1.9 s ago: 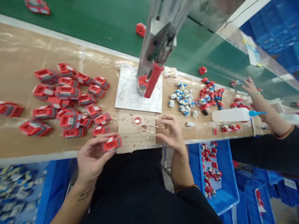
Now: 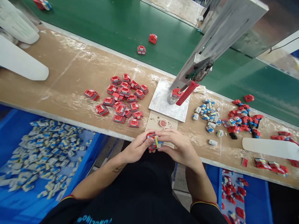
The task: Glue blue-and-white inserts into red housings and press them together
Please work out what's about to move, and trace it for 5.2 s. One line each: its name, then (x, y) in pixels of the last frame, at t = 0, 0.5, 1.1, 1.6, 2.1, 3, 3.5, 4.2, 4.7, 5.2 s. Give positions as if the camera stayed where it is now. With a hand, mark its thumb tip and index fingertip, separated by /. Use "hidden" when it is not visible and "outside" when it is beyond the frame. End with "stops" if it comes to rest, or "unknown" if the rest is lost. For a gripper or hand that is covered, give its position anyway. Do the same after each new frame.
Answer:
red housing: (151, 141) (147, 138) (114, 125) (125, 120) (143, 92) (177, 93) stops
blue-and-white insert: (158, 142) (150, 142) (121, 132) (132, 124) hidden hidden hidden hidden hidden hidden
red press lever: (187, 93) (187, 93) (230, 89) (252, 11) (252, 11) (214, 89) (215, 72) (188, 94) stops
red housing with insert: (177, 93) (177, 93) (177, 93) (178, 92) (203, 73) (231, 86) stops
red housing: (141, 50) (141, 50) (141, 50) (141, 50) (141, 50) (141, 50) (141, 50) (141, 50) (188, 56) (220, 60)
left hand: (155, 138)/(163, 137) (156, 149)/(152, 129) (122, 131)/(113, 120) (121, 123)/(123, 116) (146, 98)/(142, 87) (178, 98)/(177, 91) (180, 97)/(181, 91) (179, 99)/(179, 92) (177, 98)/(176, 94) (151, 105)/(150, 103)
right hand: (156, 149)/(152, 142) (146, 151)/(146, 147) (232, 114)/(212, 69) (170, 97)/(176, 94) (198, 69)/(200, 71) (297, 99)/(207, 93) (200, 120)/(191, 119) (166, 119)/(167, 117) (197, 73)/(193, 77) (208, 68)/(210, 71)

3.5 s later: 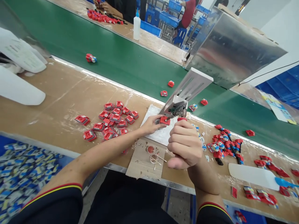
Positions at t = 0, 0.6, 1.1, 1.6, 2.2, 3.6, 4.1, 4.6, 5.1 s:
cotton swab: (161, 158) (161, 158) (161, 158) (161, 158) (161, 158) (141, 170) (146, 170) (146, 174) (158, 158)
red press lever: (181, 122) (171, 125) stops
red housing: (164, 93) (164, 93) (180, 96) (199, 99) (136, 157) (135, 167) (133, 168) (134, 168) (132, 164)
left hand: (167, 125)/(167, 118) (165, 126)/(166, 119) (164, 126)/(164, 121) (137, 136)/(137, 133) (131, 156)/(138, 153) (140, 179)/(135, 166) (138, 180)/(135, 166) (138, 180)/(136, 166) (136, 172)/(133, 162)
right hand: (167, 166)/(169, 154) (152, 147)/(153, 145) (180, 106)/(177, 107) (188, 103)/(190, 104) (160, 165)/(163, 157) (144, 168)/(144, 172) (148, 169)/(146, 174) (150, 171)/(149, 177) (160, 158)/(160, 163)

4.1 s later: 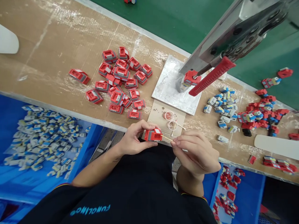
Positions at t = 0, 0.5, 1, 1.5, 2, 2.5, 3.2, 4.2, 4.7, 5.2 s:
cotton swab: (167, 138) (167, 141) (178, 125) (179, 126) (166, 136) (167, 136) (163, 142) (167, 138) (167, 141) (179, 125)
red housing: (152, 135) (153, 135) (150, 130) (152, 131) (153, 134) (153, 133) (154, 133) (154, 134) (153, 135) (146, 129)
left hand: (157, 146)/(153, 132) (157, 145)/(154, 133) (154, 138)/(149, 127) (156, 139)/(152, 127) (160, 143)/(153, 131) (159, 141)/(154, 130) (157, 140)/(156, 131) (158, 142)/(155, 132) (157, 144)/(152, 131) (149, 137)/(143, 126)
right hand: (172, 137)/(172, 144) (174, 140)/(175, 147) (182, 126)/(183, 131) (184, 129)/(186, 133) (172, 138)/(175, 143) (172, 137)/(174, 142) (170, 142)/(172, 146) (173, 136)/(176, 142) (176, 141)/(178, 146) (181, 133)/(187, 123)

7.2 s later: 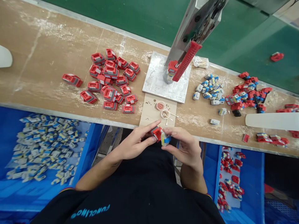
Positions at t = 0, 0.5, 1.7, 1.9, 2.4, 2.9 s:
red housing: (173, 67) (173, 67) (173, 67) (173, 67) (173, 67) (185, 74)
red housing: (157, 134) (152, 138) (125, 114) (114, 112) (109, 114) (104, 107)
blue-and-white insert: (165, 139) (157, 142) (123, 126) (105, 122) (99, 122) (105, 116)
left hand: (157, 139)/(163, 121) (157, 145)/(164, 129) (125, 137)/(126, 115) (97, 127)/(117, 111) (90, 126)/(108, 110) (103, 120)/(99, 104)
right hand: (162, 148)/(172, 134) (154, 150)/(150, 139) (183, 101)/(188, 89) (172, 93)/(171, 86) (226, 20)/(242, 6) (183, 77)/(186, 75)

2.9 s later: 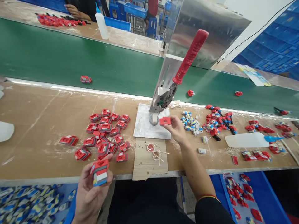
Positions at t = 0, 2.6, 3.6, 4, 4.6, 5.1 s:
red housing: (165, 121) (221, 105) stops
red press lever: (191, 57) (163, 126) (164, 124) (167, 123) (189, 55) (189, 55)
red housing: (100, 168) (156, 117) (156, 115) (156, 115) stops
left hand: (99, 184)/(95, 166) (156, 120)/(162, 108) (157, 120)/(151, 114) (157, 120)/(151, 114) (160, 119)/(152, 111) (160, 119)/(153, 112)
right hand: (164, 122)/(166, 119) (166, 128)/(171, 121) (149, 124)/(150, 112) (158, 128)/(163, 115) (149, 125)/(152, 115) (173, 109)/(173, 103)

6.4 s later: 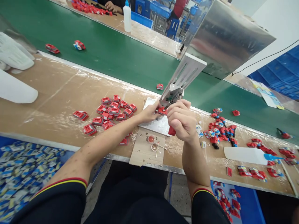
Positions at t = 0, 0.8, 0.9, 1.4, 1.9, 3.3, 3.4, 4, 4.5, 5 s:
cotton swab: (162, 147) (162, 147) (162, 147) (162, 147) (162, 147) (149, 163) (148, 163) (148, 162) (157, 146) (147, 161)
red press lever: (174, 124) (168, 113) stops
red housing: (160, 86) (174, 89) (175, 89) (178, 89) (142, 167) (140, 160) (140, 160) (140, 161) (137, 158) (139, 159)
right hand: (169, 119)/(167, 126) (168, 120)/(164, 115) (182, 105)/(180, 101) (177, 88)/(178, 88) (150, 177)/(156, 162) (153, 162)/(155, 164) (152, 162)/(153, 164) (154, 160)/(155, 162) (159, 147)/(158, 150) (151, 161)/(152, 165)

